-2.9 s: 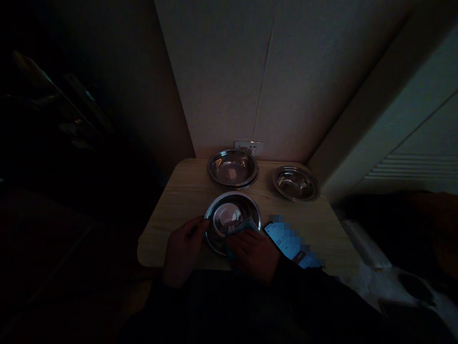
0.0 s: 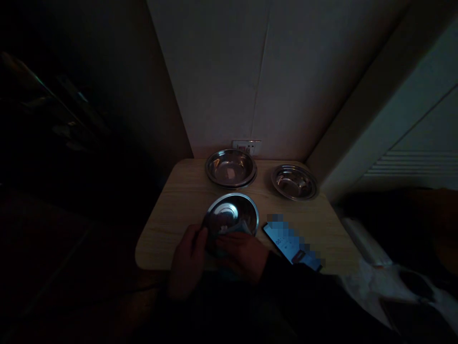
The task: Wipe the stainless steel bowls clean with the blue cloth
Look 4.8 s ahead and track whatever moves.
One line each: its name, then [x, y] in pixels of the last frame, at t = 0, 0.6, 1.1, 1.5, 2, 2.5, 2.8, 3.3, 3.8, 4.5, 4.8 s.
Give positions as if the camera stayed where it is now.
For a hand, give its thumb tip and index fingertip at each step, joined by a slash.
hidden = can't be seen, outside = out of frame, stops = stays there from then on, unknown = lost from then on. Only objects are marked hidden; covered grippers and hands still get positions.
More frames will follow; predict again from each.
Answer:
stainless steel bowl: [231, 225] [230, 226] [228, 222] [228, 224] [227, 225] [226, 224] [221, 226] [225, 226] [229, 227] [230, 223] [231, 223]
blue cloth: [233, 240] [232, 238] [234, 237] [241, 231] [238, 234] [223, 225] [223, 239] [236, 233] [243, 230] [231, 240] [234, 243]
left hand: [205, 229]/[207, 232] [207, 242]/[208, 242] [205, 236]/[207, 243] [205, 238]/[206, 246] [204, 239]/[206, 247] [206, 237]/[205, 245] [199, 236]/[200, 244] [199, 233]/[201, 241] [205, 228]/[207, 239] [207, 241]/[210, 248] [210, 239]/[213, 244]
right hand: [220, 262]/[213, 244] [216, 260]/[213, 241] [222, 259]/[215, 241] [231, 260]/[223, 241] [229, 260]/[220, 244] [219, 225]/[215, 208] [219, 253]/[211, 249] [224, 265]/[216, 246] [233, 266]/[224, 243] [223, 262]/[215, 239] [225, 261]/[216, 241]

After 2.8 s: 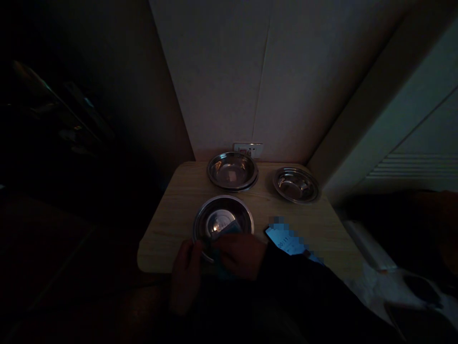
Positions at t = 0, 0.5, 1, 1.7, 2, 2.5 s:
stainless steel bowl: [223, 228] [227, 229] [231, 230] [232, 226] [233, 226] [235, 229]
blue cloth: [225, 242] [238, 236] [245, 233] [233, 243] [236, 246] [240, 243]
left hand: [201, 239]/[202, 247] [201, 235]/[203, 244] [208, 231]/[209, 242] [209, 244]/[212, 251] stops
right hand: [222, 256]/[213, 252] [226, 268]/[218, 249] [235, 270]/[226, 246] [225, 266]/[217, 242] [228, 264]/[218, 244] [234, 266]/[224, 248]

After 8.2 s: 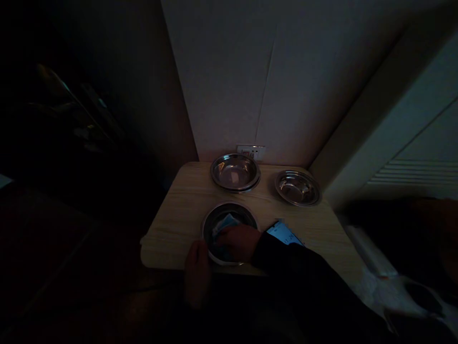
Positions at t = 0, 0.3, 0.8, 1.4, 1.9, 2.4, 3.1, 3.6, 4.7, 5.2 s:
blue cloth: [225, 228] [214, 232] [216, 236] [217, 239] [230, 248] [228, 239] [243, 238] [244, 239] [244, 244] [246, 239]
right hand: [225, 246]/[215, 248] [213, 234]/[206, 231] [211, 242]/[199, 239] [217, 246]/[204, 241] [226, 266]/[214, 260] [221, 267]/[213, 260] [230, 268]/[222, 262] [230, 273]/[218, 265] [226, 264]/[219, 261] [233, 273]/[223, 256]

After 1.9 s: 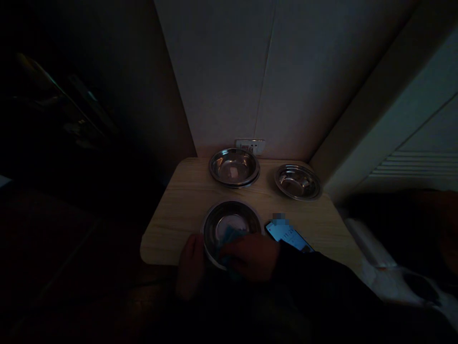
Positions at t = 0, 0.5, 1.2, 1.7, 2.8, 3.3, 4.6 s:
blue cloth: [230, 244] [228, 235] [243, 233] [244, 235] [244, 240] [246, 235] [227, 231]
left hand: [203, 233]/[207, 241] [202, 234]/[205, 243] [200, 231]/[203, 241] [199, 231]/[202, 241] [202, 235]/[207, 245] [205, 243]/[206, 246] [214, 247]/[208, 240]
right hand: [226, 262]/[214, 256] [222, 263]/[213, 256] [231, 264]/[222, 258] [230, 269]/[219, 261] [226, 260]/[219, 256] [233, 268]/[223, 252] [232, 242]/[222, 224]

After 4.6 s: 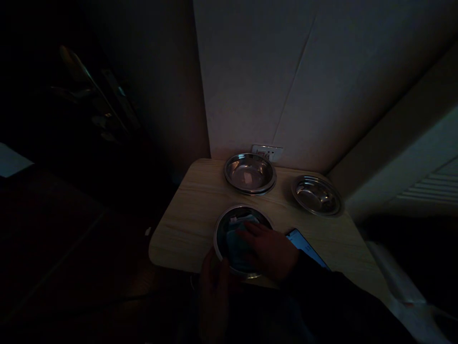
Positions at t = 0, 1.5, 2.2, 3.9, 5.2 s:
stainless steel bowl: [243, 242] [248, 244] [248, 243] [252, 245] [247, 247]
blue cloth: [240, 240] [230, 239] [227, 230] [231, 232] [234, 242]
left hand: [227, 257]/[218, 247] [225, 255]/[224, 242] [226, 255]/[225, 249] [227, 247]/[226, 234] [221, 244]/[222, 231]
right hand: [245, 253]/[235, 232] [235, 243]/[227, 230] [232, 241]/[222, 224] [232, 244]/[217, 231] [240, 245]/[233, 244]

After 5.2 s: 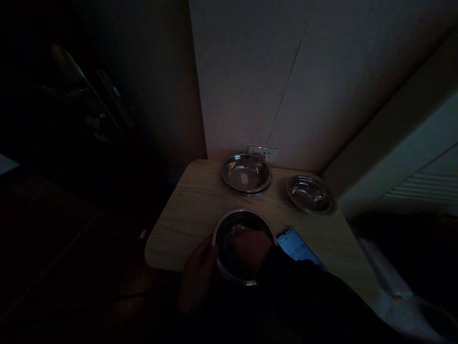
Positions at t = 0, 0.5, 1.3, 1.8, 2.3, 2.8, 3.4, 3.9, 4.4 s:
stainless steel bowl: [245, 247] [246, 249] [241, 233] [243, 229] [246, 229] [245, 230] [243, 229] stops
blue cloth: [233, 242] [232, 258] [241, 240] [256, 232] [263, 232] [261, 232] [247, 219] [250, 237] [253, 244]
left hand: [219, 244]/[220, 232] [220, 248]/[221, 237] [213, 233]/[211, 227] [217, 236]/[217, 232] [221, 239]/[219, 234] [220, 243]/[218, 237] [220, 247]/[217, 239] [215, 244]/[212, 237] [215, 245]/[213, 238]
right hand: [238, 245]/[231, 245] [236, 258]/[228, 257] [233, 250]/[226, 246] [244, 249]/[238, 245] [251, 248]/[245, 243] [249, 242]/[243, 238] [245, 225]/[240, 209] [239, 246]/[231, 238] [232, 262]/[229, 249]

